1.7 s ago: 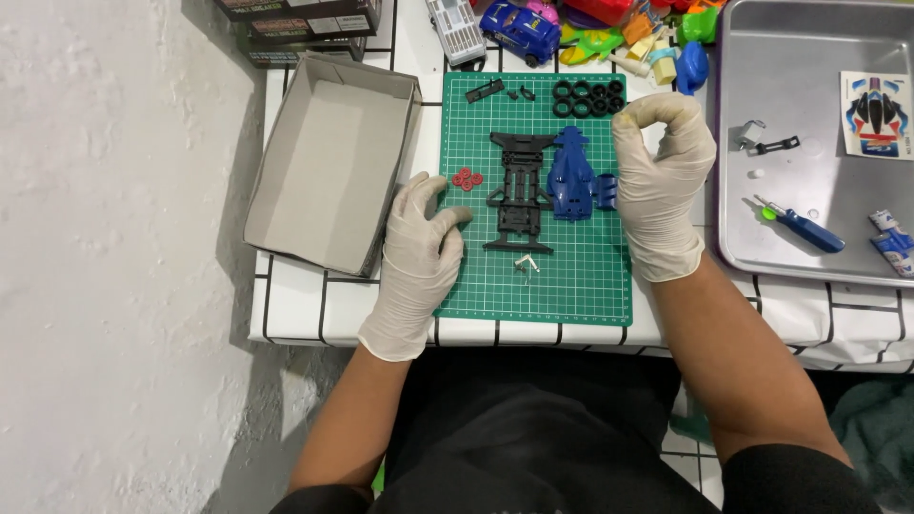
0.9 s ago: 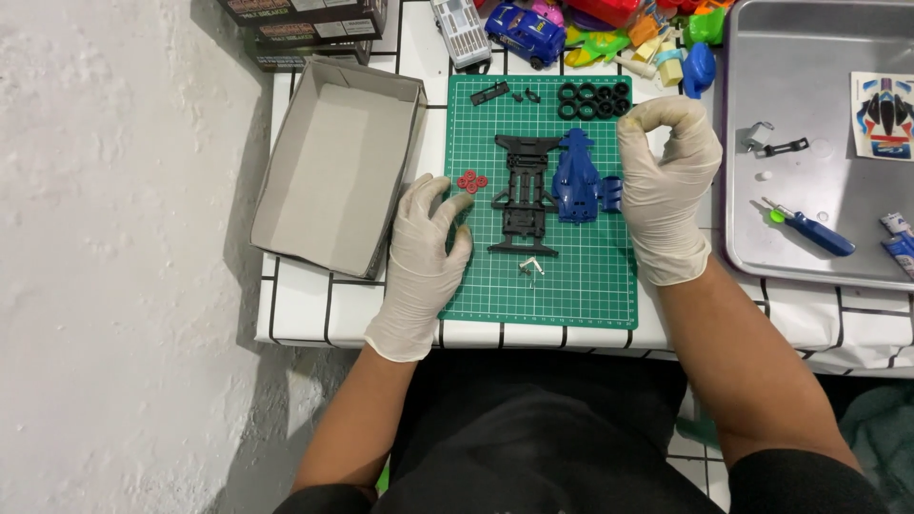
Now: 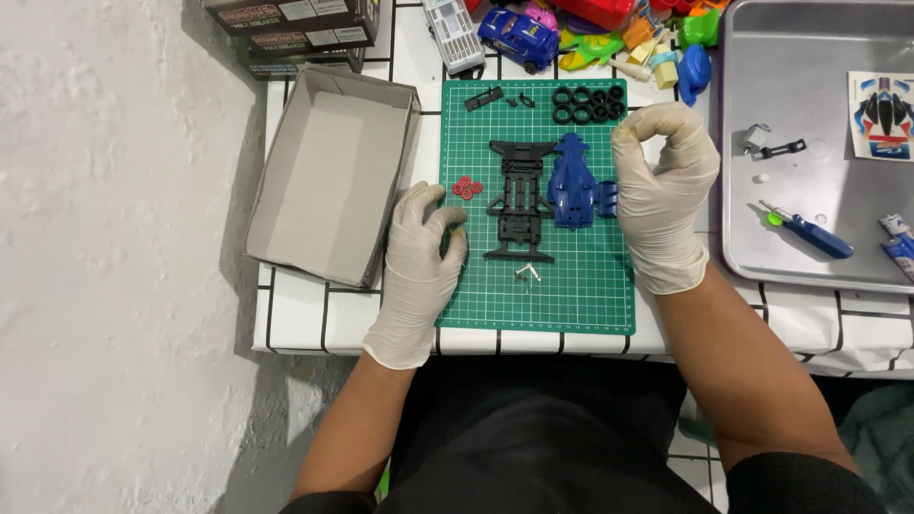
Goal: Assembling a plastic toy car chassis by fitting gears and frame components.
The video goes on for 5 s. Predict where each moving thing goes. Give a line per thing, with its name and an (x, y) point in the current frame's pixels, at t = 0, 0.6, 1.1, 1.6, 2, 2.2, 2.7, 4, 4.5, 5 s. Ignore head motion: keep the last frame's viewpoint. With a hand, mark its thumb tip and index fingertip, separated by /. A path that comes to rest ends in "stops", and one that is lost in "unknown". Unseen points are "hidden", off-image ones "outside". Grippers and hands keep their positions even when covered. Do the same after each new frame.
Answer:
small green gear: (774, 218) (774, 218) (774, 218) (774, 218) (772, 219) (770, 220) hidden (568, 258) stops
tiny white pinion gear: (761, 177) (761, 177) (761, 177) hidden hidden hidden hidden (583, 255) stops
left hand: (459, 226)/(462, 214) (471, 237)/(418, 173) (467, 241)/(461, 201) (465, 239)/(463, 205) (466, 236)/(466, 208) (464, 237)/(465, 208) (462, 236)/(464, 210) (447, 228)/(449, 199) (449, 229)/(453, 202) (450, 234)/(455, 215)
right hand: (618, 118)/(632, 139) (567, 169)/(572, 179) (790, 175)/(770, 168) (801, 210)/(786, 213) (788, 225)/(776, 223) (777, 227)/(771, 226) (757, 221)/(754, 209) (580, 265)/(573, 249) (578, 263)/(571, 250) (763, 162)/(774, 147)

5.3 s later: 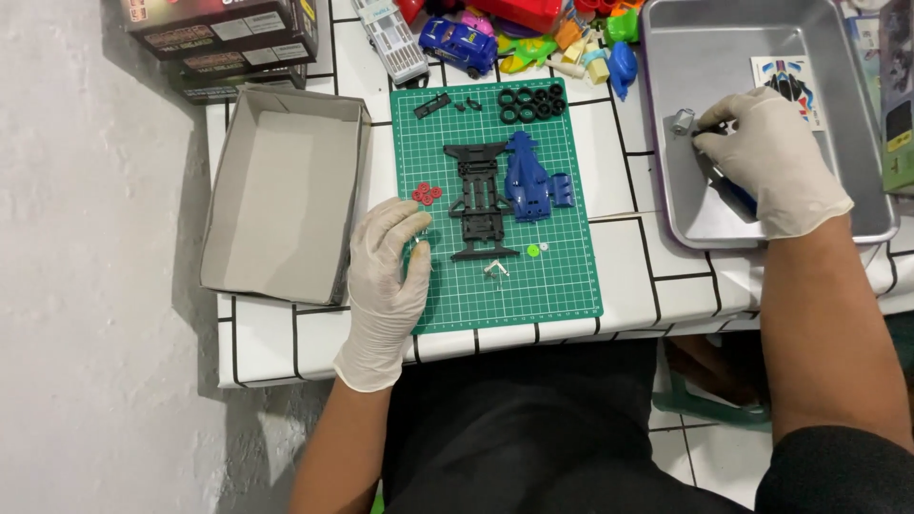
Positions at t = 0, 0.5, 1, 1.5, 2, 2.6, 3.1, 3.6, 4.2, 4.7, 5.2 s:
long black plastic bracket: (713, 128) (505, 118) (443, 119) stops
silver motor with blue end cap: (684, 121) (684, 121) (684, 121) (684, 121) (685, 112) (565, 234) (557, 232) (552, 240) (549, 241) hidden hidden
left hand: (418, 236)/(423, 219) (424, 238)/(424, 215) (424, 238)/(426, 219) (427, 236)/(431, 216) (429, 238)/(434, 219) (506, 265)/(500, 234) (527, 256)/(522, 225) (551, 255)/(541, 231) (549, 253)/(537, 238) stops
right hand: (703, 142)/(698, 126) (488, 130)/(488, 96) (429, 127)/(450, 92) (695, 95)/(689, 91) (686, 126)/(678, 105) (546, 254)/(553, 222) (541, 249)/(546, 220) (550, 253)/(544, 223) (566, 245)/(557, 222) (549, 236)/(559, 261) (551, 240)/(563, 264)

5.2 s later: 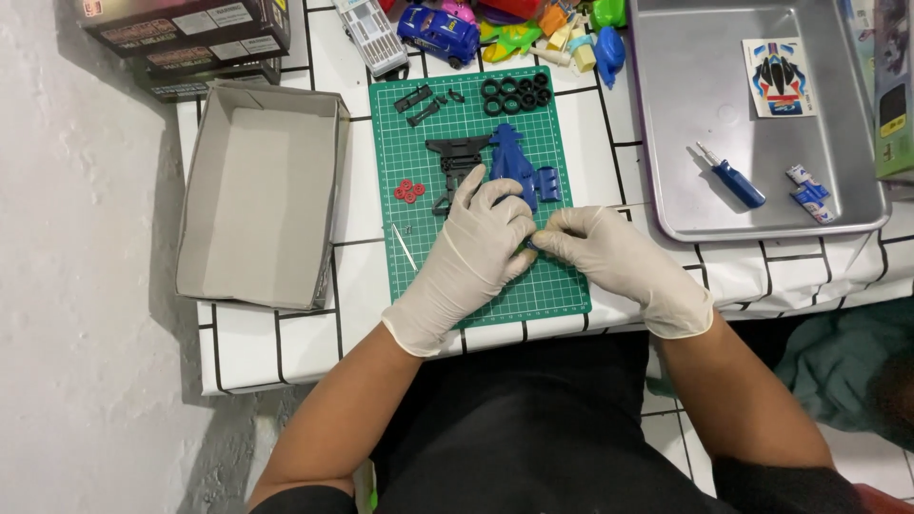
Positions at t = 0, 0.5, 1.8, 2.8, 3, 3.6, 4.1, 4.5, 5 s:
tiny white pinion gear: hidden hidden (478, 167) (474, 167) (471, 166) (468, 168) (498, 195) (505, 198) (488, 180)
silver motor with blue end cap: hidden hidden (462, 152) (454, 167) (450, 163) (448, 169) (480, 196) (487, 199) (466, 179)
left hand: (539, 250)/(526, 236) (542, 246)/(528, 235) (463, 158)/(476, 148) (470, 163)/(467, 161) (466, 161)/(461, 160) (464, 172)/(462, 157) (497, 203)/(490, 174) (504, 206)/(498, 178) (482, 180)/(474, 164)
right hand: (534, 237)/(547, 261) (535, 243)/(542, 260) (465, 202)/(480, 152) (465, 182)/(483, 147) (467, 172)/(474, 154) (495, 158)/(487, 150) (509, 156)/(494, 153) (510, 155)/(491, 148) (508, 147)/(481, 147)

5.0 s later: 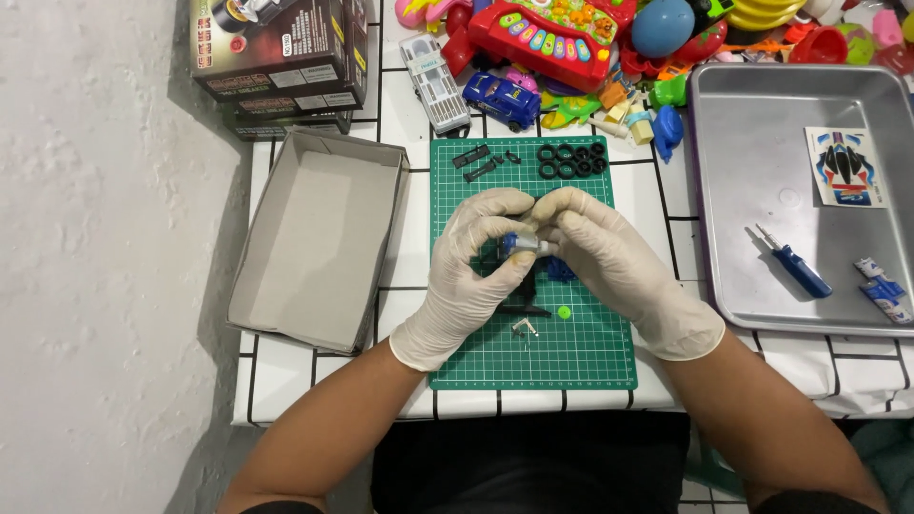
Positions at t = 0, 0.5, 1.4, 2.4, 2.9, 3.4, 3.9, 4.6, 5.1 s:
tiny white pinion gear: (544, 247) hidden hidden (595, 295) (594, 301) (605, 311) stops
silver motor with blue end cap: (523, 244) (541, 230) (545, 231) (577, 289) (575, 295) (588, 303) stops
small metal contact clip: (524, 341) (524, 341) (524, 341) (524, 341) (524, 341) (524, 341) (524, 341) (537, 346) (547, 350)
left hand: (538, 248)/(532, 231) (538, 243)/(532, 214) (537, 244)/(533, 205) (574, 303)/(578, 272) (575, 297)/(580, 279) (507, 244)/(516, 213) (496, 244)/(500, 201) (494, 247)/(513, 230) (515, 265)/(533, 244)
right hand: (564, 215)/(536, 212) (552, 210)/(543, 213) (558, 216)/(548, 215) (563, 302)/(581, 268) (558, 305)/(578, 277) (586, 315)/(596, 292) (538, 353)/(546, 330) (529, 350)/(532, 352) (555, 358)/(560, 360)

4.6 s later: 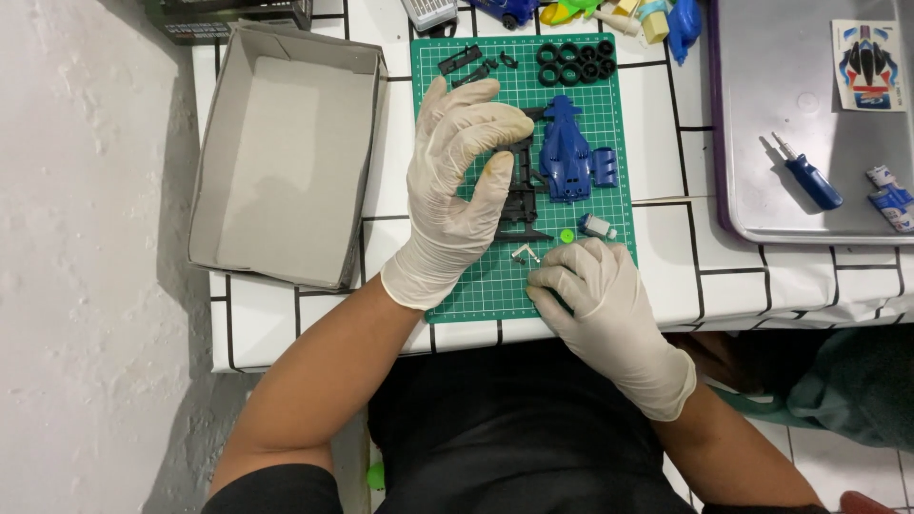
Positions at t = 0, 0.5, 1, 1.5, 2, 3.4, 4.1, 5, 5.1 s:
small metal contact clip: (544, 273) (555, 274) (566, 182) (509, 119) hidden (500, 138) stops
left hand: (502, 153)/(523, 134) (527, 174)/(545, 150) (575, 195)/(571, 173) (518, 127)/(514, 127) (531, 126)/(535, 104) (481, 141)/(487, 128) (488, 146)/(492, 135) stops
right hand: (531, 278)/(535, 279) (561, 283)/(567, 285) (577, 171)/(572, 169) (504, 126)/(514, 115) (529, 129)/(528, 126) (523, 138)/(528, 134) (519, 144)/(525, 144) (517, 148)/(519, 140) (518, 150)/(518, 141)

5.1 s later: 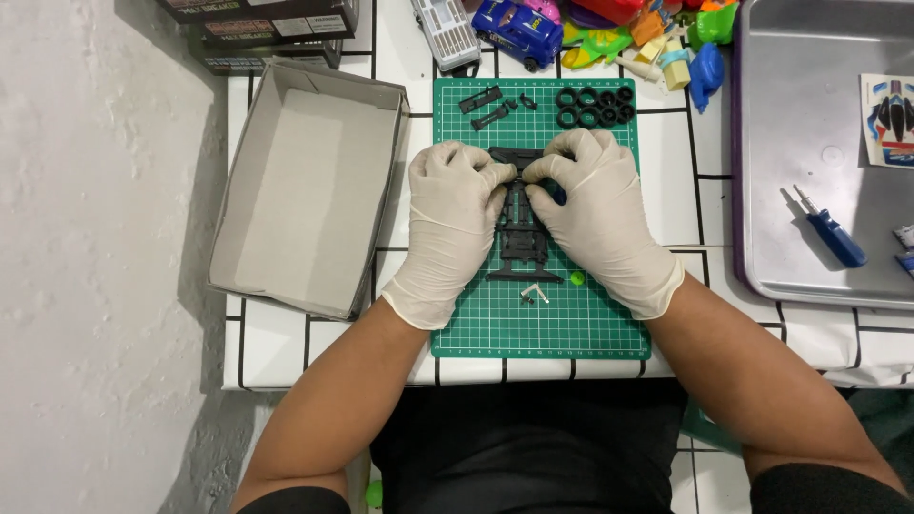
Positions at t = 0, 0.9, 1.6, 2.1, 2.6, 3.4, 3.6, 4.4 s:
small black plastic switch piece: hidden (511, 110) (509, 95) (530, 157) (534, 153) (543, 164) (535, 170) (524, 174)
left hand: (504, 184)/(513, 174) (475, 136)/(478, 105) (477, 133)/(479, 105) (525, 154)/(516, 123) (528, 152)/(528, 144) (518, 175)/(523, 129) (512, 193)/(512, 121) (531, 210)/(525, 125)
right hand: (535, 190)/(536, 182) (564, 115)/(581, 113) (520, 101)/(521, 95) (537, 158)/(530, 147) (521, 167)/(525, 147) (546, 169)/(548, 159) (545, 172)/(545, 165) (543, 176)/(544, 169)

